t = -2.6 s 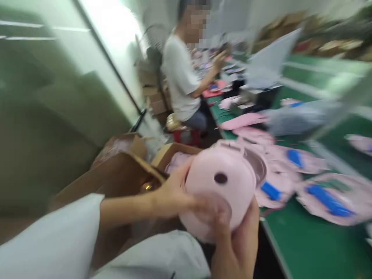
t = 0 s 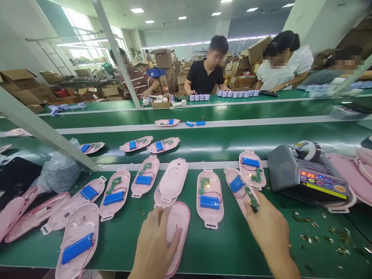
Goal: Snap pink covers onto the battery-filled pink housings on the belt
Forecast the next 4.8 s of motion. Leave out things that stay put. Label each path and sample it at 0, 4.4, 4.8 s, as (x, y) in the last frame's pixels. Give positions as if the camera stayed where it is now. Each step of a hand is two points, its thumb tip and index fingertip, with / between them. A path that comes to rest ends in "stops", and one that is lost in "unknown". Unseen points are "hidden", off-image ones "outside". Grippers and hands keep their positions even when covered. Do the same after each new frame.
pink housing with battery: (242, 194) (249, 166) (241, 164)
pink housing with battery: hidden (160, 145) (162, 135)
pink oval cover with wires: (174, 236) (227, 167) (216, 167)
left hand: (177, 223)/(175, 207) (165, 142)/(162, 136) (161, 127)/(160, 123)
right hand: (250, 202)/(248, 193) (212, 150)/(208, 154) (242, 150)/(240, 147)

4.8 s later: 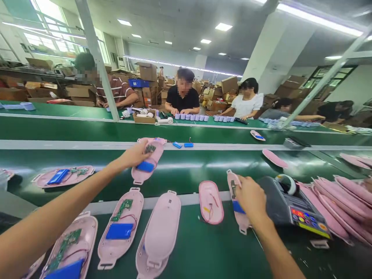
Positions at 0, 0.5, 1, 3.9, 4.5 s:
pink housing with battery: (239, 201) outside (210, 206) stops
pink housing with battery: (147, 159) (196, 229) (218, 214) stops
pink oval cover with wires: (210, 202) (210, 202) (210, 246) outside outside
left hand: (150, 154)/(149, 148) (196, 233)/(193, 201) (219, 267)/(199, 230) outside outside
right hand: (239, 186)/(235, 181) (272, 268)/(260, 259) (211, 229)/(207, 235) unknown

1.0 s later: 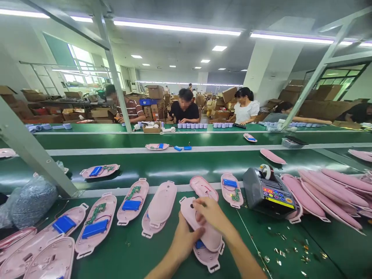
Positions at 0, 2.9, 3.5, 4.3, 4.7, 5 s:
pink housing with battery: (206, 248) (206, 248) (206, 248) (190, 193) (201, 255) (206, 270)
pink oval cover with wires: (201, 222) (204, 256) (216, 275) (258, 261) (227, 242) (235, 241)
left hand: (200, 225)/(189, 206) outside/(206, 253) outside/(211, 265) (191, 196)/(190, 182) (204, 274)/(192, 249) outside/(191, 262)

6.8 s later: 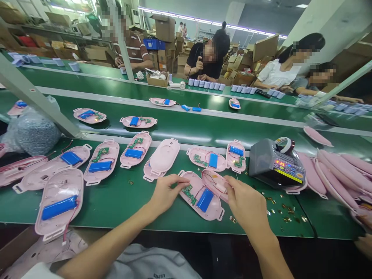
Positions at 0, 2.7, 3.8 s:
pink housing with battery: (201, 196) (200, 205) (200, 205)
pink oval cover with wires: (217, 185) (183, 174) (194, 188)
left hand: (188, 185)/(190, 186) (203, 183)/(191, 176) (188, 182)/(191, 181)
right hand: (229, 184)/(222, 181) (350, 262)/(321, 253) (194, 176)/(192, 180)

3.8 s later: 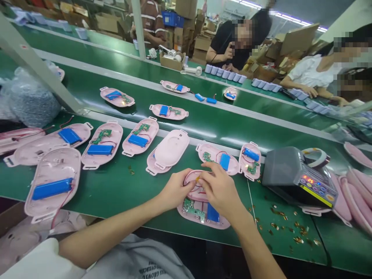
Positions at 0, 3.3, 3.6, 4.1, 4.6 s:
pink oval cover with wires: (198, 186) (231, 120) stops
pink housing with battery: hidden (204, 198) (201, 201) (203, 202) (203, 207)
pink oval cover with wires: hidden hidden (223, 191) (242, 186) (220, 189)
left hand: (196, 182)/(199, 181) (200, 209)/(200, 211) (199, 210)/(199, 207) (192, 188)/(191, 192) (190, 183)/(193, 183)

